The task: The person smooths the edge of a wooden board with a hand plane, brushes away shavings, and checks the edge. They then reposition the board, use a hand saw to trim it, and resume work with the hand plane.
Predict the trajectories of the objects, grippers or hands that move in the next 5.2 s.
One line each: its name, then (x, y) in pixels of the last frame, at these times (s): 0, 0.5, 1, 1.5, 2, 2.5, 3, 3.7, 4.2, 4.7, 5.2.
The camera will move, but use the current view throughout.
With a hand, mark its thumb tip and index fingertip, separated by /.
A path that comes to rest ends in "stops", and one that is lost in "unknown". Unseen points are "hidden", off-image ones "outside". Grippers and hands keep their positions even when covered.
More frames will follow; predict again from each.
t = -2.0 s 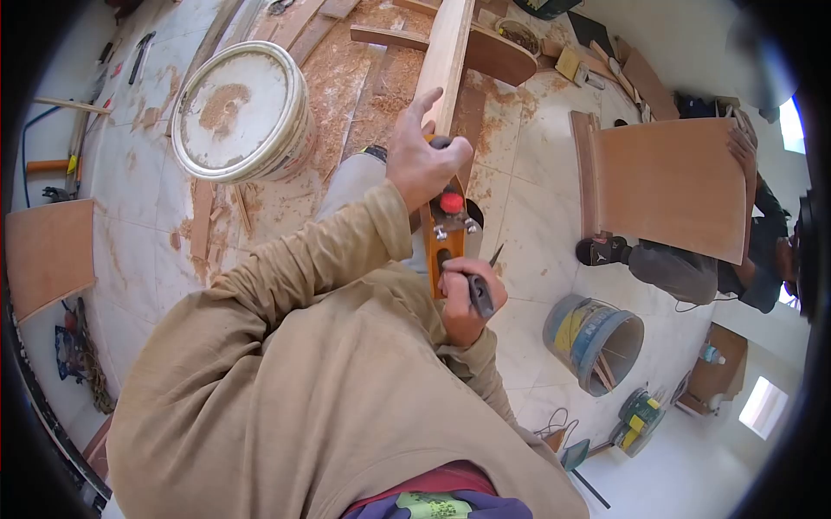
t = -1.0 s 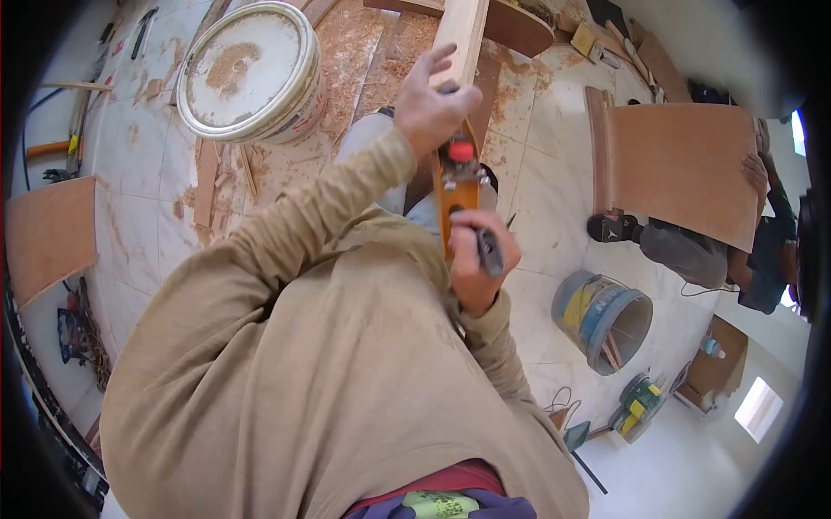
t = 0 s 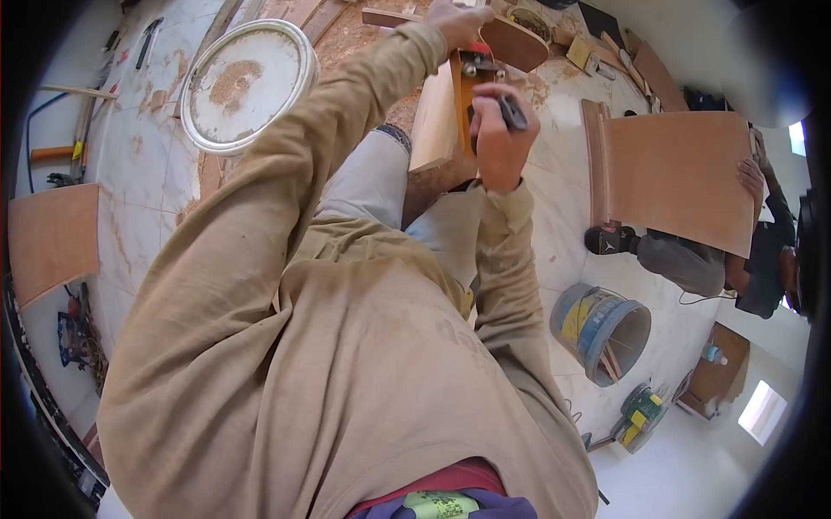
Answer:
orange hand plane: (476, 75) (492, 12) (475, 61) (465, 156) (459, 129) (478, 58) (480, 6) outside (488, 35) (565, 133) (476, 304)
left hand: (479, 9)/outside outside (490, 10)/outside (474, 113)/(452, 73) (470, 71)/(446, 42) (491, 5)/outside outside outside (492, 0)/outside (366, 89)/(369, 78) (394, 142)/(392, 107)
right hand: (483, 102)/(477, 96) (503, 22)/(496, 19) (480, 98)/(474, 98) (459, 242)/(455, 237) (462, 192)/(458, 185) (484, 84)/(477, 80) (493, 9)/(485, 11) outside (491, 80)/(487, 79) (572, 143)/(565, 146) (447, 306)/(451, 302)

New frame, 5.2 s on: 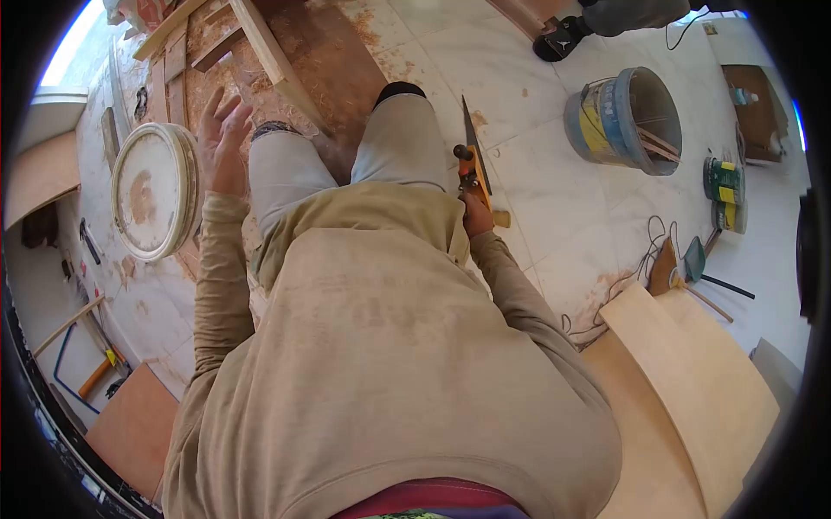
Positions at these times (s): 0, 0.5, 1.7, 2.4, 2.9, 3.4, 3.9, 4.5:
light plywood board: (275, 58) (268, 15) (258, 15) (215, 6) (203, 1) (207, 7) (197, 15) (198, 21)
left hand: (237, 113)/(224, 95) (291, 72)/(240, 48) outside unknown
right hand: (458, 205)/(460, 199) (463, 218)/(462, 206) (217, 70)/(206, 14) (203, 75)/(201, 17) (193, 85)/(199, 21) unknown

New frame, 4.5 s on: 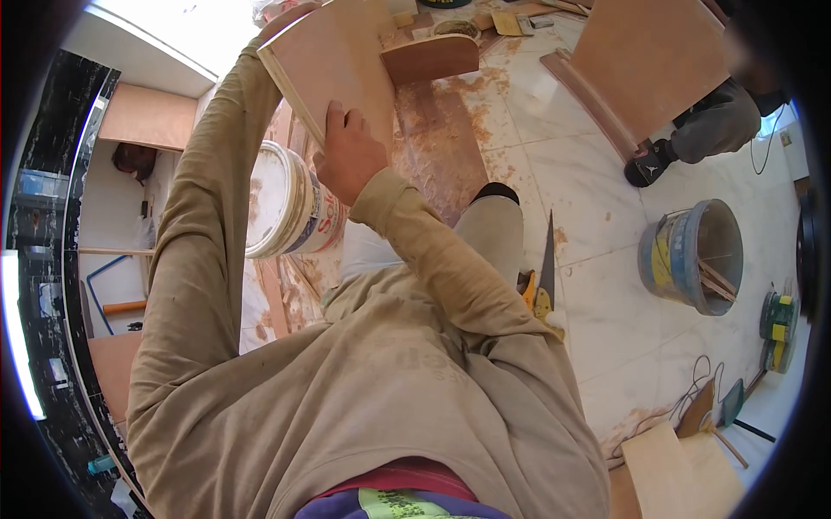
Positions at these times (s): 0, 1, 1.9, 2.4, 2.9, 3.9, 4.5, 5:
orange hand plane: (526, 288) hidden (516, 324) (526, 313) (488, 151) (351, 67) (344, 60) (343, 50)
light plywood board: (338, 71) (383, 91) (354, 130) (380, 122) (408, 109) (414, 116) stops
left hand: (314, 16)/(323, 20) (381, 111)/(357, 78) (376, 87)/(384, 87) (370, 93)/(370, 86) (357, 84)/(368, 79) (363, 31)/(357, 27) (355, 23)/(349, 22) unknown
right hand: (321, 156)/(337, 105) (413, 192)/(415, 164) (516, 344)/(529, 332) (505, 340)/(508, 332) (505, 199)/(504, 186) (385, 78)/(380, 78) (378, 65)/(374, 68) unknown

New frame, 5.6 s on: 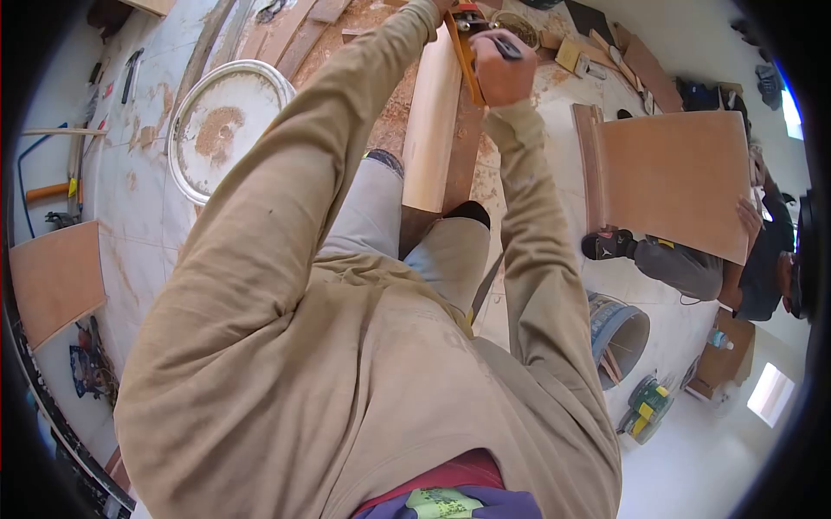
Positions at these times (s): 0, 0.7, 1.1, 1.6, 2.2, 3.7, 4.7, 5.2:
orange hand plane: (467, 39) (477, 24) (480, 17) outside outside outside outside outside
right hand: (481, 51)/(474, 55) (488, 45)/(482, 42) (491, 32)/(486, 28) outside outside outside outside outside

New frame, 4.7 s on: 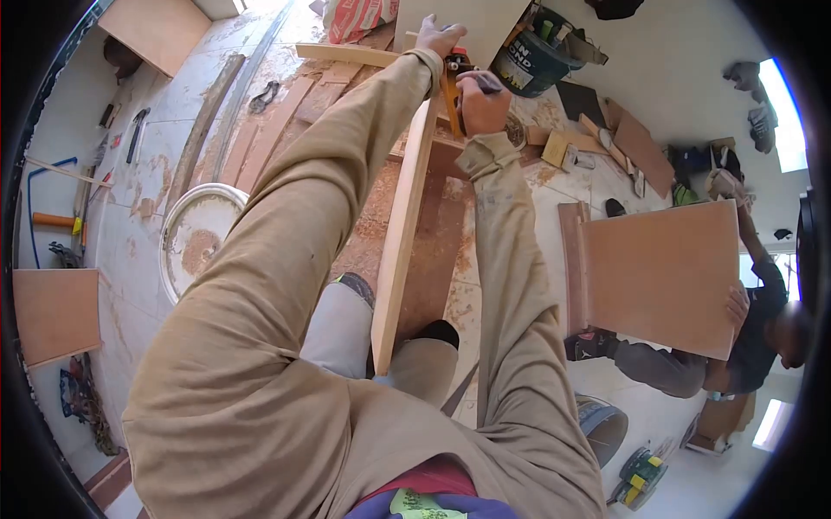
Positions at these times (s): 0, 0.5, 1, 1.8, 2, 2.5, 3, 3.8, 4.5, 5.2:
orange hand plane: (458, 80) (449, 71) (448, 63) (429, 147) (446, 60) (445, 53) (444, 63) (449, 85) (444, 71) (484, 60)
left hand: (467, 35)/(433, 20) (463, 27)/(437, 14) (463, 22)/(436, 4) (448, 82)/(423, 61) (459, 22)/(440, 11) (457, 17)/(435, 13) (454, 23)/(439, 15) (463, 36)/(437, 19) (457, 29)/(430, 19) (416, 9)/(409, 14)
right hand: (464, 87)/(459, 86) (462, 79)/(455, 80) (466, 73)/(460, 72) (443, 172)/(436, 171) (458, 66)/(449, 69) (456, 58)/(450, 65) (457, 77)/(450, 82) (454, 97)/(448, 96) (452, 83)/(446, 85) (505, 79)/(501, 77)

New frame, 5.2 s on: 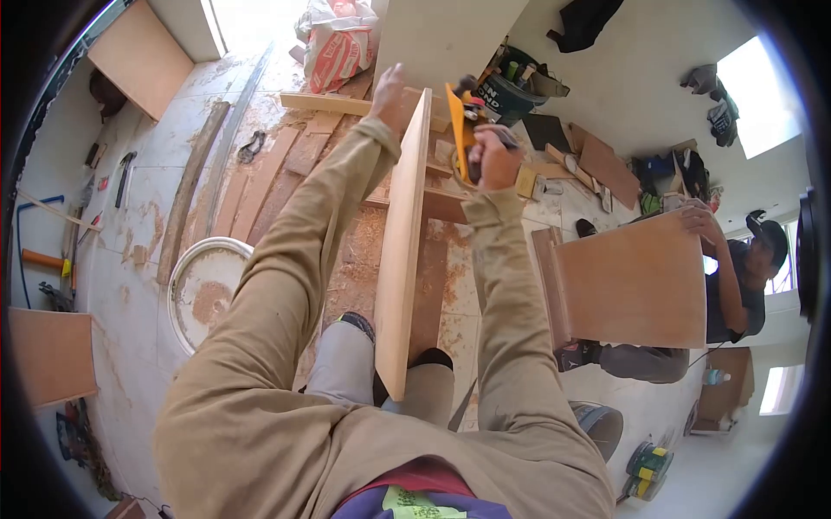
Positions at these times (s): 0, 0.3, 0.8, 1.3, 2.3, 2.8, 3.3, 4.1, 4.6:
orange hand plane: (467, 130) (500, 380) (437, 436) (437, 440) (438, 478) (438, 478) (438, 478) (438, 478) hidden
light plywood board: (405, 227) (405, 227) (405, 227) (398, 255) (386, 255) (399, 256) (394, 234) (398, 238) (396, 240)
left hand: (402, 73)/(393, 74) (354, 313)/(356, 299) (421, 402)/(397, 353) (395, 418)/(385, 396) (442, 371)/(421, 310) (458, 387)/(432, 313) (426, 197)/(431, 189) (434, 268)/(428, 241) (418, 299)/(405, 262)
right hand: (482, 138)/(478, 136) (501, 375)/(499, 377) (420, 448)/(422, 443) (439, 442)/(442, 435) (357, 399)/(383, 375) (362, 401)/(384, 377) (363, 399)/(384, 374) (371, 398)/(388, 375) (363, 359)/(369, 351)

